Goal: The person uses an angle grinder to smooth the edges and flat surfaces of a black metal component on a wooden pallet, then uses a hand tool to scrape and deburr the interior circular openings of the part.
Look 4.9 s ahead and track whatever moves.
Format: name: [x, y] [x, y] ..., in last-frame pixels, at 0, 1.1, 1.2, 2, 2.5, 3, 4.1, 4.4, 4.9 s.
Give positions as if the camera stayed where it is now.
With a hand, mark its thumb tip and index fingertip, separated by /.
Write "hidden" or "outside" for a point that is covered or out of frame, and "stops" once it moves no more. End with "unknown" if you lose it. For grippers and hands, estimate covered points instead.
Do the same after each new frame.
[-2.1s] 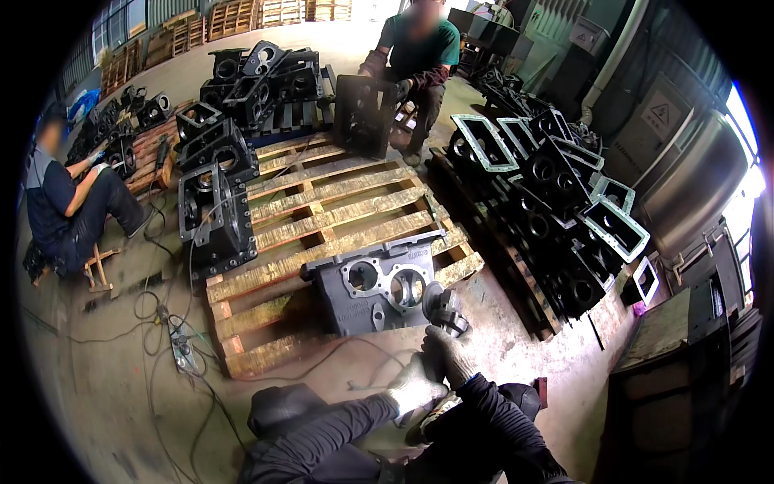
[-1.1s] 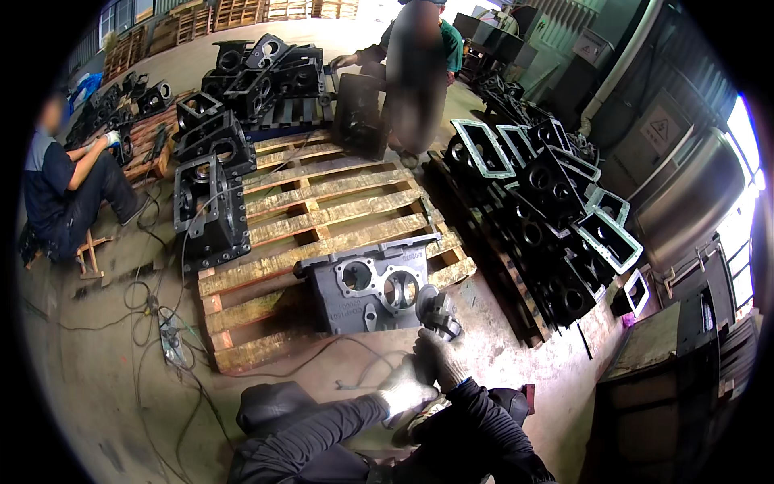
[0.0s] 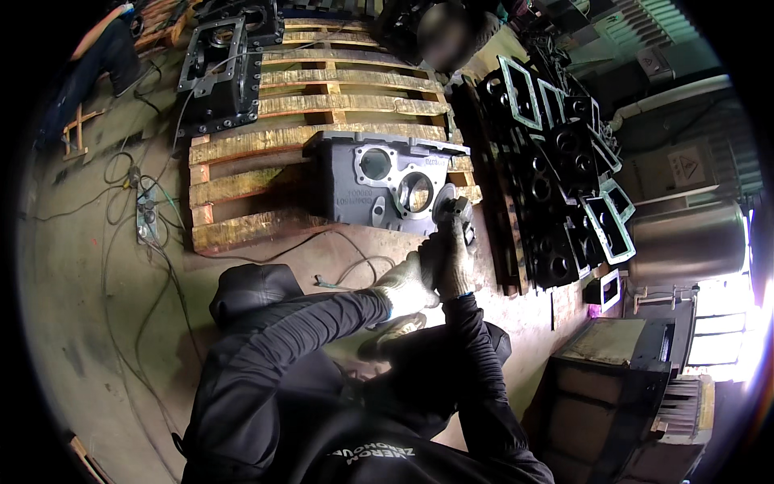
angle grinder: [450, 232] [401, 240] [401, 243] [396, 261] [411, 254] [407, 246] [412, 254] [419, 233] [415, 194]
left hand: [433, 301]/[420, 270] [389, 251]/[416, 267] [385, 254]/[418, 270] [390, 288]/[398, 299] [403, 275]/[399, 284] [404, 266]/[388, 278] [400, 277]/[408, 284] [404, 257]/[409, 262] [408, 216]/[415, 224]
right hand: [453, 223]/[444, 232] [377, 235]/[413, 212] [377, 243]/[413, 216] [373, 269]/[407, 233] [385, 254]/[418, 222] [388, 241]/[412, 218] [389, 252]/[424, 229] [397, 231]/[430, 205] [392, 187]/[422, 166]

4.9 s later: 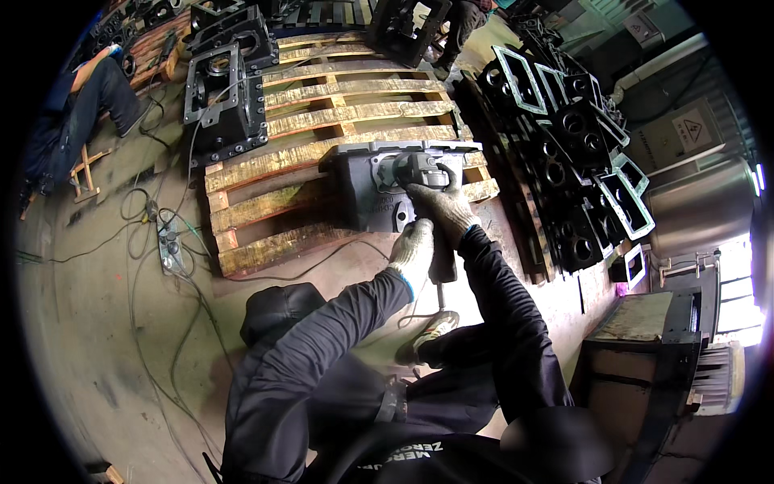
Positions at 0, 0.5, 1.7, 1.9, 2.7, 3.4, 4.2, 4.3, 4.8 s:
angle grinder: [433, 196] [440, 194] [457, 203] [459, 199] [472, 230] [439, 237] [436, 260] [441, 258] [425, 254]
left hand: [429, 219]/[437, 225] [437, 219]/[443, 225] [460, 231]/[463, 234] [460, 227]/[461, 230] [469, 254]/[471, 248] [441, 264]/[446, 274] [425, 292]/[431, 292] [429, 289]/[432, 289] [415, 285]/[413, 286]
right hand: [410, 193]/[436, 168] [421, 195]/[435, 170] [431, 200]/[457, 174] [429, 193]/[457, 172] [468, 211]/[463, 214] [417, 236]/[446, 207] [420, 261]/[454, 235] [427, 256]/[460, 236] [418, 259]/[449, 230]

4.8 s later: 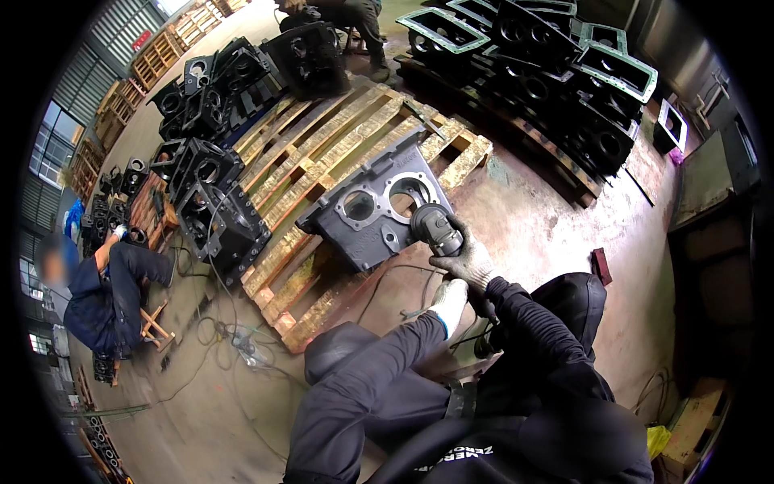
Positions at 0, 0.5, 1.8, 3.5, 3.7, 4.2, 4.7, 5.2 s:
angle grinder: [450, 249] [478, 231] [509, 189] [647, 181] [615, 241] [578, 287] [542, 297] [553, 288]
left hand: [462, 279]/[464, 279] [473, 272]/[476, 267] [474, 230]/[485, 213] [324, 474]/[327, 447] [351, 473]/[357, 442] [335, 407]/[340, 375] [304, 283]/[302, 271] [318, 227]/[315, 209]
right hand: [435, 262]/[452, 217] [457, 224]/[485, 199] [494, 182]/[523, 145] [615, 188]/[653, 167] [592, 248]/[629, 213] [550, 295]/[576, 268] [531, 300]/[556, 275] [537, 309]/[552, 292]

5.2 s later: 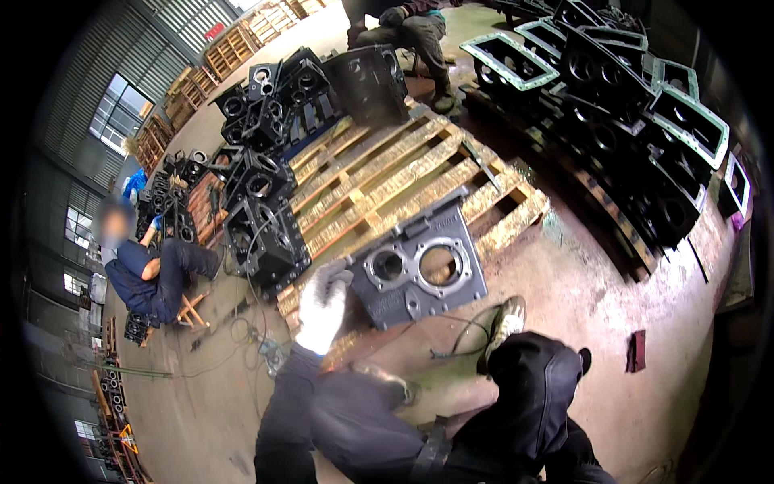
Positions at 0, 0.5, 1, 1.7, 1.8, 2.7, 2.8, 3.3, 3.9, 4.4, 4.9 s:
flat metal hand scraper: [481, 166] [481, 166] [481, 166] [481, 166] [481, 166] [474, 166] [475, 173] [482, 141] [372, 268] [398, 268] [379, 310]
left hand: [341, 283]/[340, 264] [335, 269]/[339, 253] [370, 279]/[376, 263] [370, 252]/[363, 254] [367, 255]/[362, 259] [365, 262]/[364, 259] [370, 257]/[368, 258] [386, 241]/[377, 240] [412, 282]/[408, 261] [413, 283]/[406, 275] [408, 312]/[412, 303]
right hand: [562, 381]/[582, 366] [561, 392]/[575, 381] [568, 371]/[573, 359] [520, 242]/[519, 235] [509, 228]/[509, 220] [489, 196]/[492, 194] [494, 202]/[495, 200] [488, 176]/[498, 166] [425, 295]/[417, 282] [458, 233]/[478, 189] [419, 331]/[427, 306]

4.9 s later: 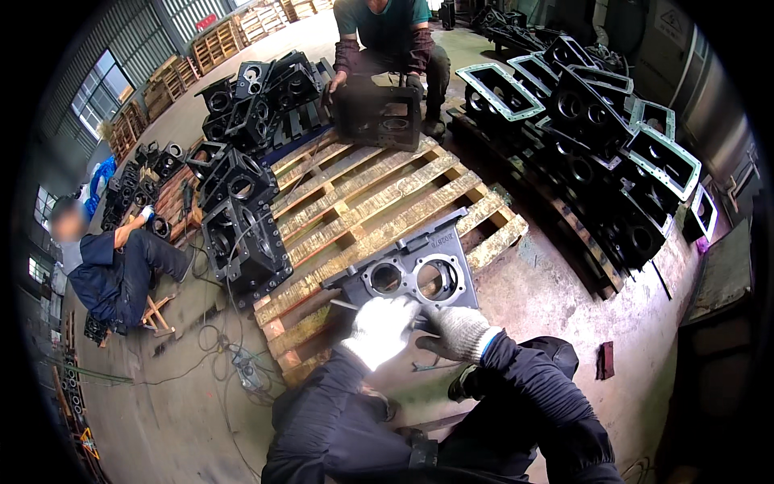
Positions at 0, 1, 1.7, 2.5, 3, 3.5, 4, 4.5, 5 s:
flat metal hand scraper: [393, 317] [412, 234] [407, 255] [379, 305] [381, 295] [370, 306] [383, 296] [383, 308] [391, 291]
left hand: [408, 322]/[412, 313] [345, 259]/[340, 270] [348, 263]/[339, 289] [271, 256]/[243, 242] [273, 247]/[264, 226] [236, 247]/[245, 234] [267, 237]/[263, 225] [291, 239]/[286, 229] [303, 231]/[297, 221]
right hand: [420, 340]/[425, 316] [435, 277]/[436, 272] [451, 291]/[448, 292] [412, 302]/[405, 307] [407, 294]/[409, 299] [400, 313]/[400, 316] [405, 295]/[404, 300] [406, 309]/[407, 316] [418, 304]/[414, 295]

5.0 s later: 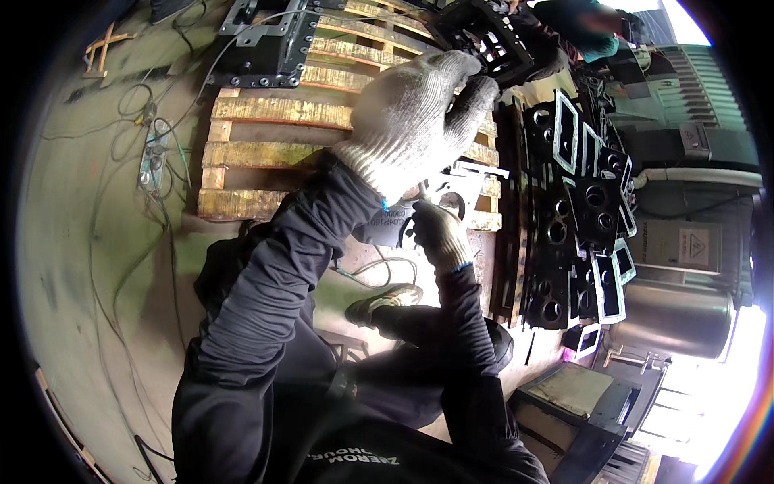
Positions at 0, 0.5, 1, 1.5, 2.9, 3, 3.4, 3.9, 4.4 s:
flat metal hand scraper: [422, 196] [416, 196] [407, 197] [418, 197] [440, 183] [430, 190] [443, 180] [415, 184] [413, 184]
left hand: [491, 97]/[476, 77] [490, 102]/[473, 86] [480, 106]/[463, 93] [477, 108]/[459, 93] [499, 124]/[479, 101] [493, 118]/[479, 99] [492, 122]/[482, 102] [483, 105]/[473, 85] [493, 111]/[473, 87]
right hand: [413, 220]/[413, 209] [415, 215]/[416, 214] [415, 226]/[412, 215] [446, 228]/[436, 206] [494, 162]/[476, 172] [494, 167]/[475, 175] [469, 147]/[465, 149] [435, 151]/[436, 153] [451, 154]/[450, 161]

